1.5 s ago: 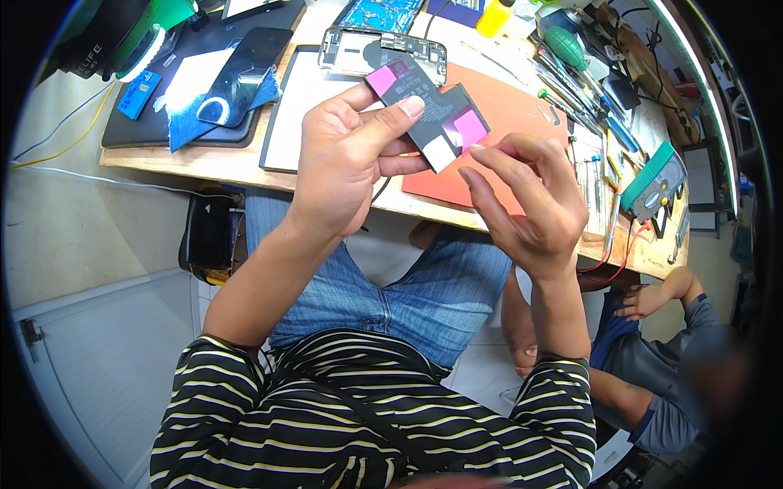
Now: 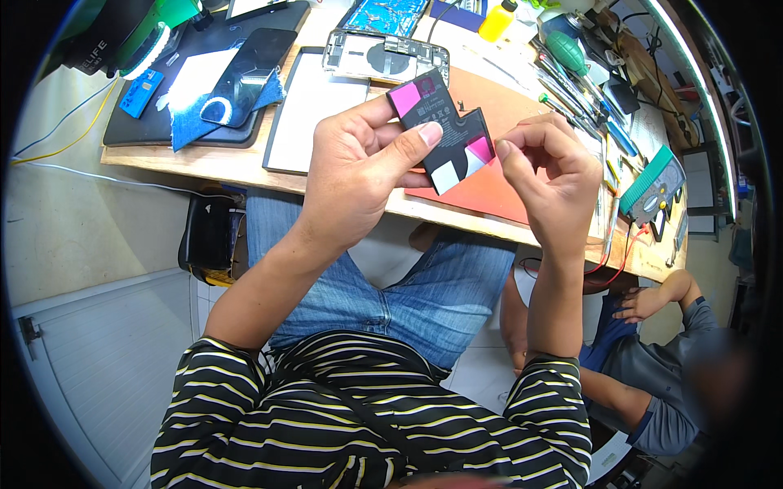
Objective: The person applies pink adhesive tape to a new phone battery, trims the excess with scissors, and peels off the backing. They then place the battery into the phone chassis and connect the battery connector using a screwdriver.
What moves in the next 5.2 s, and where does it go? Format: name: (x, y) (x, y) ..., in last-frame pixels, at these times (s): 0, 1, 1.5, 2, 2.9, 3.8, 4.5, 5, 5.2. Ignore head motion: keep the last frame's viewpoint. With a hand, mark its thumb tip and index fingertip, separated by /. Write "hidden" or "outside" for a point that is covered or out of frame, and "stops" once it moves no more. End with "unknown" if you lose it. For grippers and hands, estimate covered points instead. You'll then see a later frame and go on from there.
black L-shaped phone battery: (440, 132) (436, 168) (440, 179) (446, 177) (443, 166) (405, 196) (387, 170) (426, 175) (453, 167)
pink adhesive backing film: (481, 150) (497, 104) (486, 142) (480, 127) (481, 146) hidden hidden hidden hidden
pink adhesive backing film: (405, 99) (418, 124) (427, 135) (428, 131) (431, 138) hidden hidden hidden hidden
left hand: (436, 124)/(445, 107) (438, 152)/(449, 126) (429, 139)/(451, 150) (433, 136)/(455, 147) (431, 164)/(455, 139) (385, 190)/(403, 162) (367, 160)/(374, 127) (407, 156)/(417, 122) (438, 138)/(443, 117)
right hand: (500, 146)/(504, 146) (526, 110)/(506, 100) (461, 138)/(458, 131) (454, 137)/(469, 125) (449, 142)/(454, 133) outside outside (529, 146)/(431, 166) (533, 196)/(451, 172)

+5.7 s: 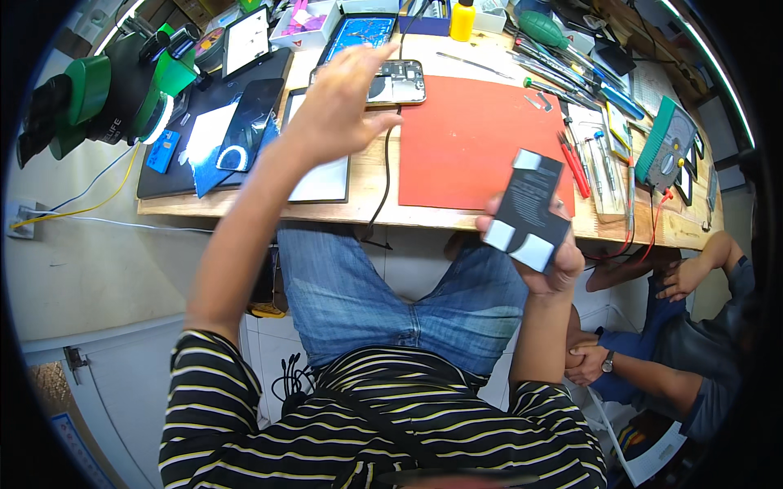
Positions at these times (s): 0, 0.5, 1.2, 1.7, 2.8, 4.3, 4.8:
black L-shaped phone battery: (529, 210) (579, 244) (514, 232) (460, 202) (444, 209) (450, 178) (452, 181)
open phone chassis: (373, 83) (447, 131) (461, 172) (461, 172) (461, 172) (459, 177) (461, 180)
left hand: (398, 122)/(399, 46) (419, 165)/(438, 53) (470, 254)/(479, 195) (436, 216)/(407, 158) (424, 240)/(450, 159) (430, 210)/(451, 118) (430, 213)/(452, 122)
right hand: (561, 256)/(508, 172) (605, 282)/(581, 178) (524, 254)/(529, 184) (495, 250)/(523, 180) (482, 216)/(486, 185) (498, 205)/(507, 158) (506, 212)/(509, 165)

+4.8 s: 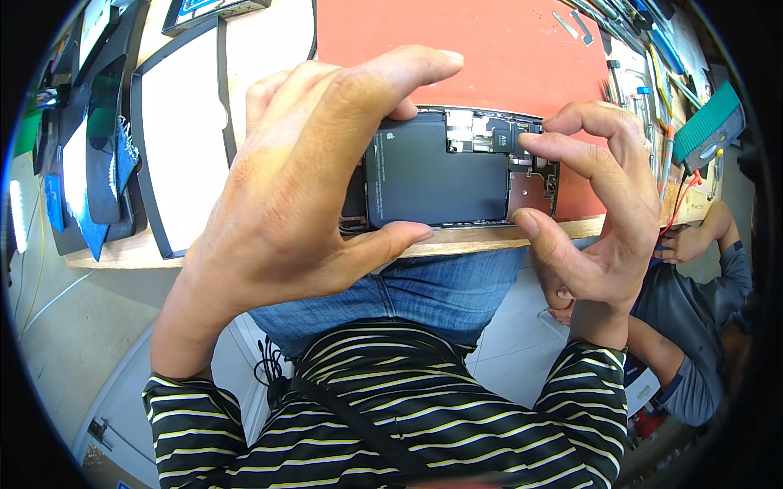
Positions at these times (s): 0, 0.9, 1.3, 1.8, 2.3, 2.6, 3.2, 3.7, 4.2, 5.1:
left hand: (395, 222)/(433, 65) (397, 224)/(427, 68) (399, 225)/(423, 65) (396, 225)/(422, 62) (399, 228)/(425, 59) (400, 228)/(426, 64) (404, 217)/(449, 60) (402, 222)/(441, 71) (405, 234)/(431, 84) (360, 238)/(388, 176)
right hand: (522, 225)/(535, 143) (504, 210)/(494, 136) (494, 218)/(481, 144) (514, 204)/(489, 134) (508, 207)/(481, 144) (509, 200)/(480, 144) (504, 230)/(514, 149) (508, 221)/(509, 156) stops

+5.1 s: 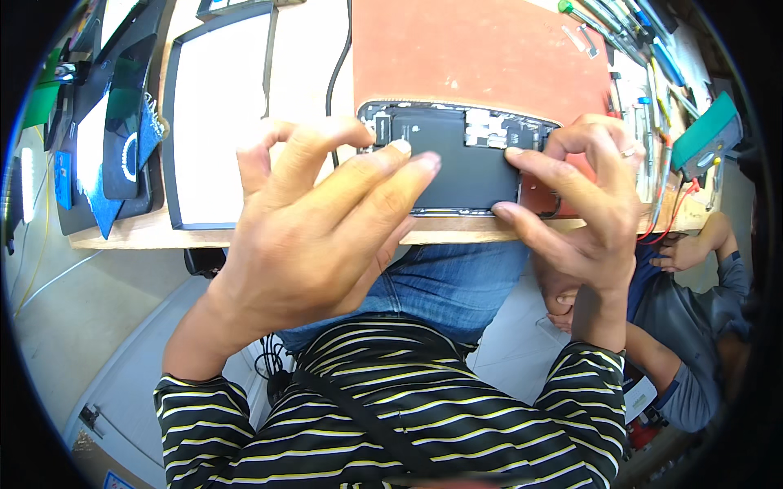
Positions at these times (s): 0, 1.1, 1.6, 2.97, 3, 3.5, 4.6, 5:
black L-shaped phone battery: (455, 169) (470, 170) (464, 229) (531, 144) (529, 139) (480, 157) stops
open phone chassis: (460, 160) (480, 160) (490, 215) (547, 142) (545, 138) (485, 152) stops
black phone screen: (126, 122) (126, 122) (126, 122) (144, 111) (144, 111) (103, 101) (480, 28) (491, 87)
left hand: (379, 224)/(410, 165) (440, 201)/(478, 89) (455, 287)/(394, 159) (165, 149)/(127, 114) (163, 150)/(125, 114) (100, 135)/(92, 130) (423, 33)/outside (444, 65)/(448, 11)
right hand: (515, 214)/(522, 154) (504, 227)/(495, 211) (534, 218)/(518, 206) (567, 157)/(537, 147) (564, 155)/(535, 145) (505, 225)/(499, 197) (536, 179)/(549, 94) (565, 147)/(545, 97)

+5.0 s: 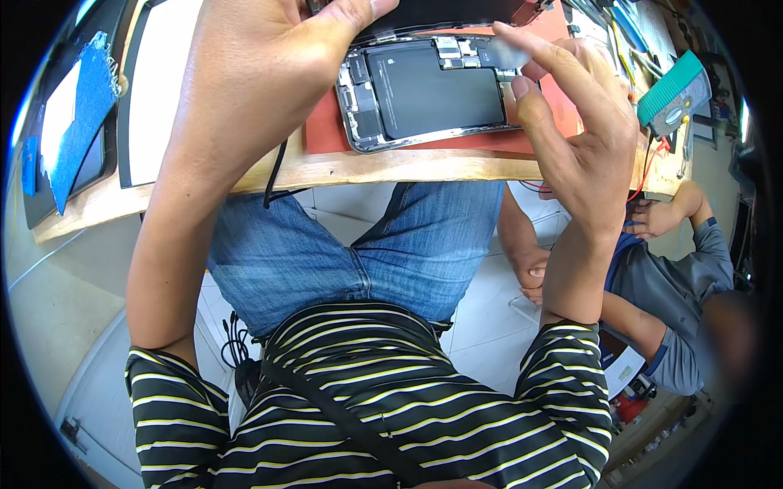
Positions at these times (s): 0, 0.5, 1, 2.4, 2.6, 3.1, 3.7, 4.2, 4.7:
black phone screen: (438, 10) outside outside outside outside outside outside outside outside
right hand: (525, 84)/(499, 31) (522, 96)/(483, 53) (529, 102)/(487, 59) (529, 105)/(484, 61) (527, 103)/(484, 62) (517, 100)/(479, 55) (557, 84)/(530, 46) (544, 80)/(519, 43) (541, 80)/(518, 46)

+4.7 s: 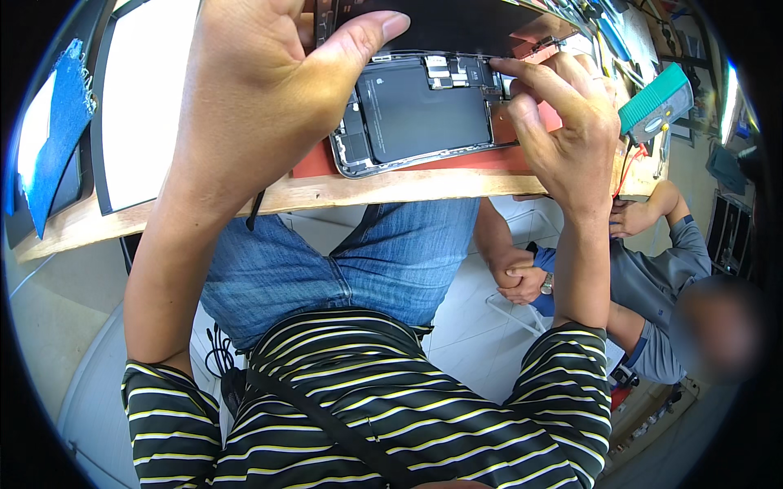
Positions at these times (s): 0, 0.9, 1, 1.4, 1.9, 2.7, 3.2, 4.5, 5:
black phone screen: (447, 23) (451, 18) (453, 16) (453, 16) (452, 29) (453, 26) (451, 30) (461, 54) (448, 30)
small L-shaped metal bracket: hidden hidden hidden hidden hidden hidden hidden (524, 13) (558, 19)
left hand: (394, 25)/outside (391, 27)/outside (387, 26)/outside (387, 27)/outside (394, 38)/outside (356, 37)/outside (349, 48)/(363, 11) (367, 66)/(377, 38) (361, 40)/(367, 0)
right hand: (525, 96)/(504, 62) (505, 90)/(502, 68) (517, 95)/(508, 66) (509, 93)/(498, 65) (513, 93)/(495, 60) (535, 100)/(522, 68) (491, 129)/(467, 82) (528, 7)/(538, 16) (569, 17)/(567, 18)

